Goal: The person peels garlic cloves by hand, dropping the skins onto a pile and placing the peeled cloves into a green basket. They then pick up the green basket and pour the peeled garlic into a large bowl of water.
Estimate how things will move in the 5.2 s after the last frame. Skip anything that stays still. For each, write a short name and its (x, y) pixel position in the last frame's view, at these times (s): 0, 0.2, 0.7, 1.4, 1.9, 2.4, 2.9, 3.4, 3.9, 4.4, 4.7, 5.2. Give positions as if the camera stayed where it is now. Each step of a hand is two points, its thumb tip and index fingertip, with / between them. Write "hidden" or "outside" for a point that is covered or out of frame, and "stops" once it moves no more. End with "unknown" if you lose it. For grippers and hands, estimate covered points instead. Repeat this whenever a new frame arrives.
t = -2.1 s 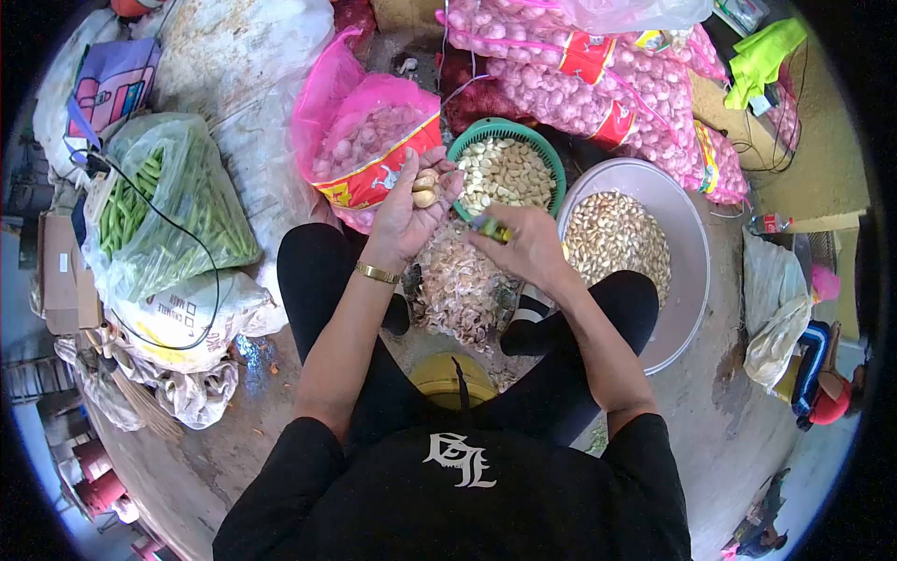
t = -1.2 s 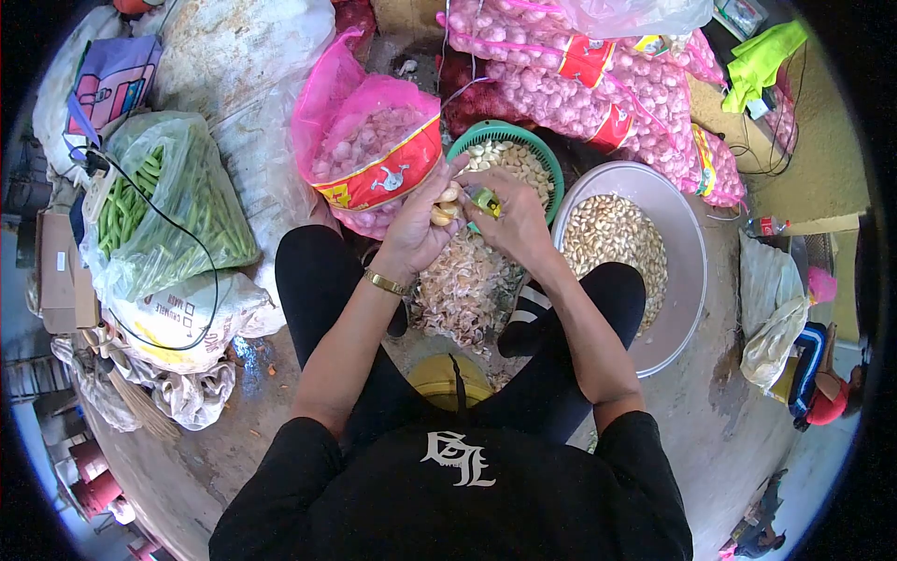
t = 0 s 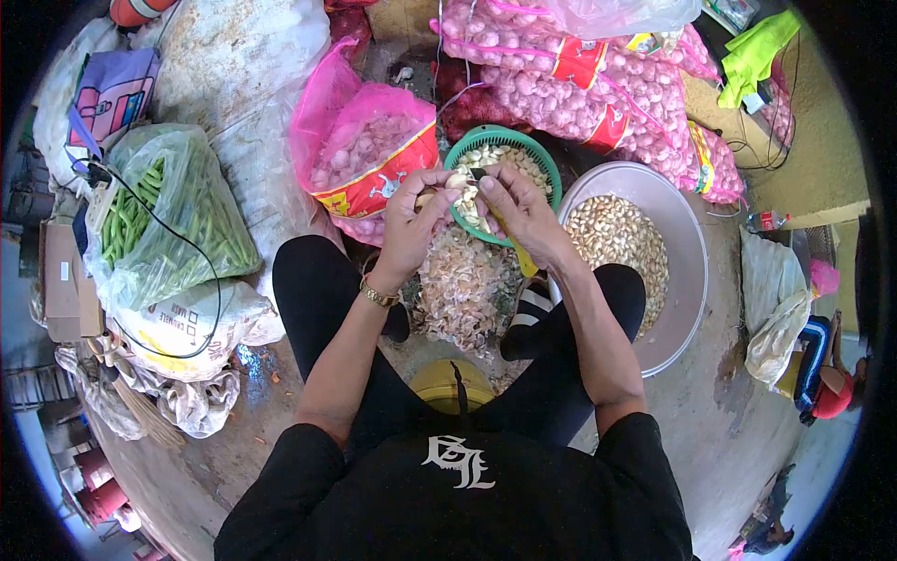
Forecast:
small yellow-handled knife: (510, 236) (509, 240) (514, 256) (500, 195) (492, 209) (477, 240) (481, 235) (497, 199) (504, 201) (495, 191) stops
garlic clove: (457, 181) (456, 180) (460, 187) (468, 188) (453, 189) (422, 165) (416, 169) (450, 189) (463, 188) (465, 196) stops
handful of garlic cloves: (423, 201) (421, 200) hidden hidden (434, 230) (406, 220) (399, 226) (419, 236) (431, 235) (438, 236) stops
left hand: (455, 192)/(454, 179) (451, 195)/(452, 180) (453, 201)/(456, 179) (466, 204)/(473, 185) (455, 200)/(458, 180) (415, 170)/(421, 149) (405, 178)/(415, 160) (430, 189)/(443, 180) (445, 190)/(460, 183) (451, 193)/(469, 189) (451, 194)/(468, 191) (458, 196)/(474, 184)
right hand: (489, 178)/(478, 191) (481, 180)/(474, 200) (472, 182)/(484, 221) (478, 186)/(489, 193) (474, 213)/(478, 210) (458, 256)/(468, 236) (455, 256)/(470, 228) (468, 193)/(473, 187) (474, 196)/(478, 189) (475, 198)/(483, 193) stops

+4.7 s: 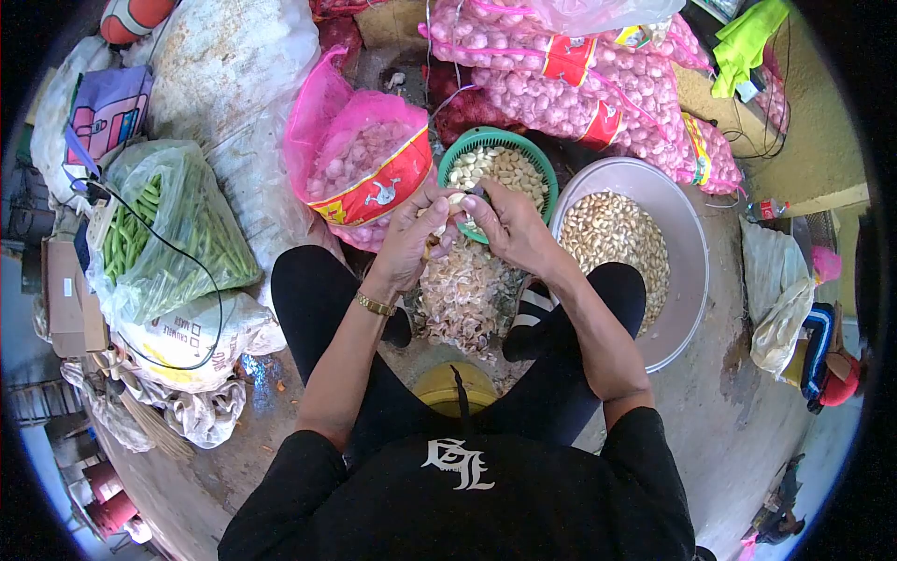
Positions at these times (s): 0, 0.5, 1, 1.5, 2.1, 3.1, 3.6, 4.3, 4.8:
small yellow-handled knife: (482, 195) (485, 195) (473, 223) (490, 200) (479, 196) (479, 222) (489, 217) (483, 205) (491, 200)
garlic clove: (455, 202) (461, 202) (436, 184) (445, 193) (450, 193) (424, 189) (435, 193) stops
handful of garlic cloves: (430, 243) (435, 245) (420, 230) (412, 213) (411, 213) (407, 239) (405, 214) stops
left hand: (441, 200)/(459, 195) (448, 201)/(464, 189) (425, 188)/(441, 171) (438, 200)/(446, 181) (444, 204)/(445, 191) (416, 195)/(427, 174) (435, 199)/(434, 183) (435, 200)/(434, 181) (439, 193)/(438, 173)
right hand: (464, 204)/(473, 201) (467, 201)/(475, 202) (455, 234)/(466, 212) (461, 201)/(471, 185) (458, 204)/(472, 198) (456, 233)/(452, 212) (455, 215)/(454, 200) (449, 212)/(450, 199) (458, 190)/(455, 198)

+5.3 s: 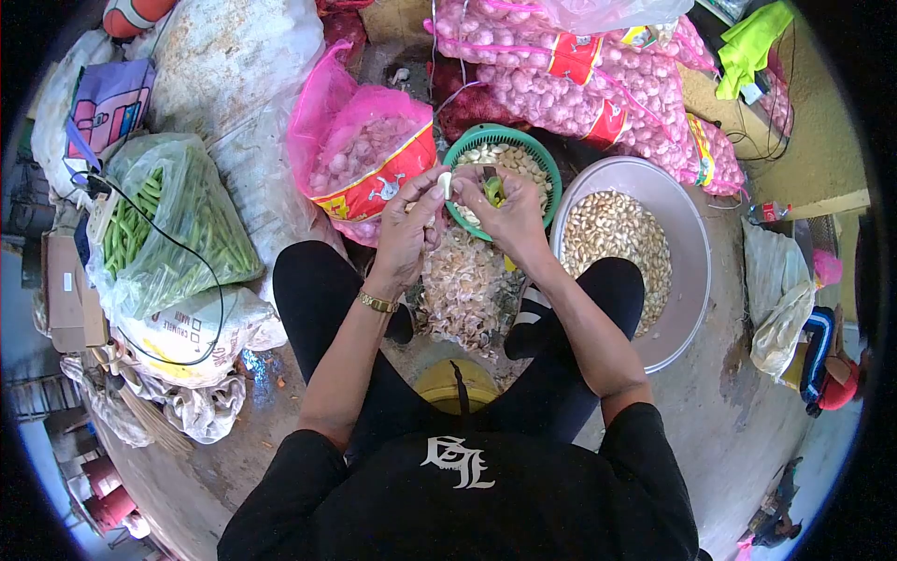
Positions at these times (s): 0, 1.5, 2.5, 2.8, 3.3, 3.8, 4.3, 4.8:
small yellow-handled knife: (496, 196) (491, 226) (493, 228) (485, 235) (493, 230) (480, 196) (463, 194) (469, 194)
garlic clove: (444, 184) (438, 165) hidden hidden hidden hidden hidden hidden
garlic clove: hidden hidden hidden (436, 190) (428, 169) (442, 187) (441, 190) (449, 191)
handful of garlic cloves: (411, 208) (428, 196) hidden hidden hidden (422, 216) (428, 216) hidden
left hand: (439, 189)/(446, 174) (432, 160)/(449, 161) (434, 175)/(460, 175) (423, 175)/(446, 167) (429, 177)/(427, 152) (423, 184)/(442, 187) (429, 182)/(440, 191) (434, 189)/(446, 183)
right hand: (459, 181)/(457, 185) (465, 241)/(468, 223) (449, 191)/(448, 196) (441, 196)/(441, 191) (477, 162)/(468, 176) (455, 193)/(464, 175) (448, 205)/(457, 186) (452, 200)/(465, 198)

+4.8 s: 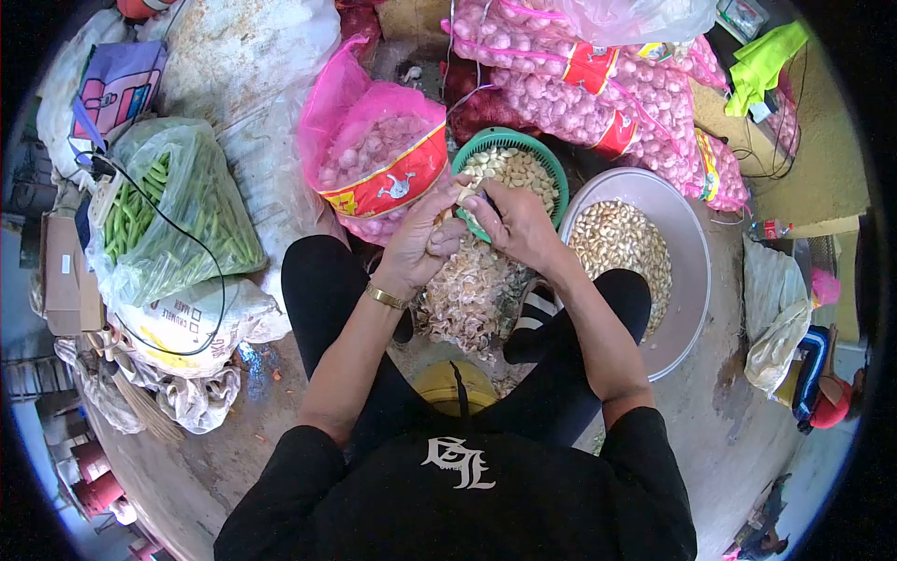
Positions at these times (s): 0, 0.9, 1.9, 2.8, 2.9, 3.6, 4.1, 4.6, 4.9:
small yellow-handled knife: (485, 198) (488, 211) (499, 213) (508, 208) (502, 209) (522, 214) (540, 239) (560, 204) (543, 207)
garlic clove: (465, 194) (463, 196) (452, 193) (471, 190) (469, 194) (483, 198) (496, 211) hidden hidden
left hand: (451, 191)/(463, 186) (450, 199)/(463, 187) (434, 191)/(448, 186) (461, 205)/(463, 187) (458, 201)/(462, 187) (442, 180)/(440, 171) (456, 186)/(451, 183) (465, 212)/(467, 212) (457, 193)/(480, 211)
right hand: (468, 204)/(480, 202) (471, 220)/(488, 211) (459, 205)/(454, 189) (474, 201)/(475, 200) (473, 206)/(473, 205) (477, 206)/(480, 193) (491, 225)/(495, 214) (535, 188)/(541, 175) (503, 202)/(508, 194)

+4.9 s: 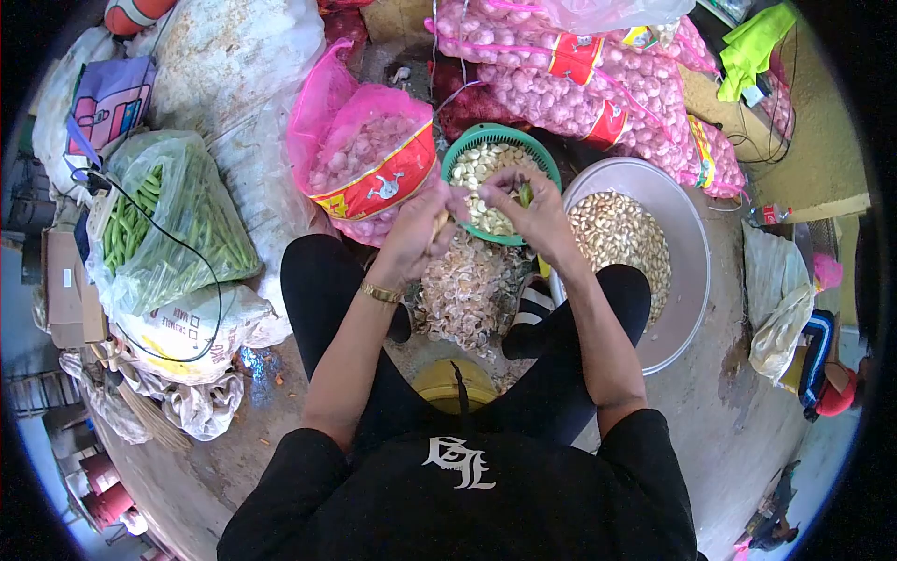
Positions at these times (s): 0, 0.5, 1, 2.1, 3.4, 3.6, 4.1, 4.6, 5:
small yellow-handled knife: (527, 199) (490, 217) (507, 221) (477, 204) (527, 252) (533, 259) (534, 268) (494, 191) (476, 196)
garlic clove: hidden (440, 207) (458, 175) (450, 181) (463, 185) (462, 185) (464, 190) (462, 191) (456, 185)
left hand: (438, 190)/(463, 206) (418, 170)/(439, 167) (445, 181)/(460, 174) (445, 186)/(452, 186) (460, 192)/(464, 182) (460, 192)/(464, 184) (464, 194)/(461, 193) (462, 200)/(465, 186) (455, 197)/(458, 178)
right hand: (486, 196)/(491, 188) (446, 223)/(447, 204) (470, 189)/(468, 187) (454, 195)/(465, 181) (475, 183)/(478, 195) (475, 182)/(477, 203) (474, 186)/(466, 212) (475, 193)/(491, 189) (467, 202)/(483, 199)

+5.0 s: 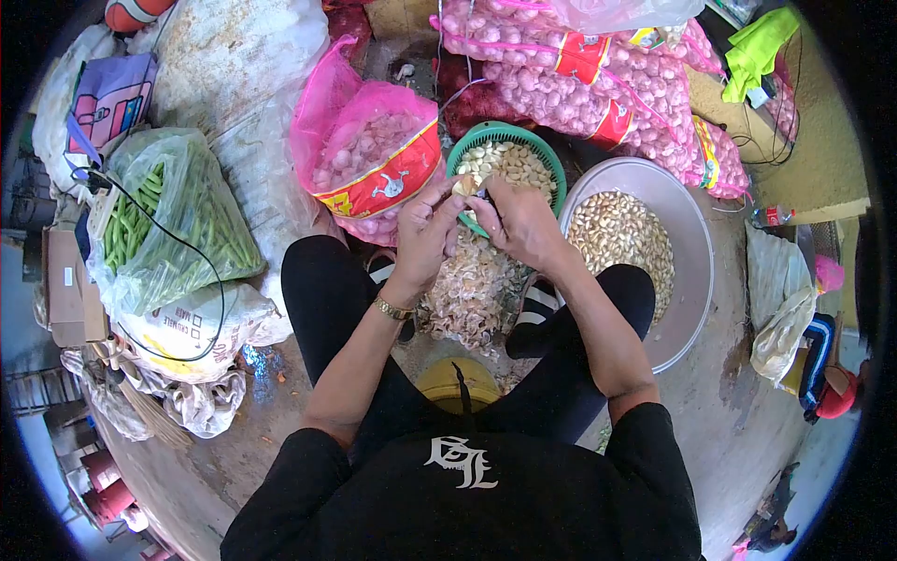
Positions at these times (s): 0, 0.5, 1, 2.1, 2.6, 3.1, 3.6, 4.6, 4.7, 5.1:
small yellow-handled knife: (484, 196) (489, 202) hidden (529, 265) (521, 241) (520, 233) (520, 237) (501, 252) (498, 259) (504, 264)
garlic clove: (464, 185) (440, 193) (440, 184) (474, 187) (464, 192) (464, 184) (472, 185) hidden hidden hidden
handful of garlic cloves: hidden hidden (430, 220) hidden (436, 208) (430, 201) hidden hidden hidden hidden
left hand: (463, 197)/(466, 178) (450, 199)/(451, 181) (430, 181)/(453, 168) (469, 195)/(476, 181) (468, 203)/(466, 183) (460, 190)/(462, 182) (467, 190)/(470, 184) (468, 216)/(468, 221) (469, 225)/(470, 231) (479, 234)/(481, 235)
right hand: (475, 203)/(491, 199) (474, 210)/(485, 205) (490, 203)/(493, 200) (486, 179)/(482, 203) (477, 185)/(473, 199) (479, 182)/(476, 186) (485, 191)/(484, 193) (473, 213)/(477, 216) (473, 223)/(478, 225) (483, 230)/(490, 231)

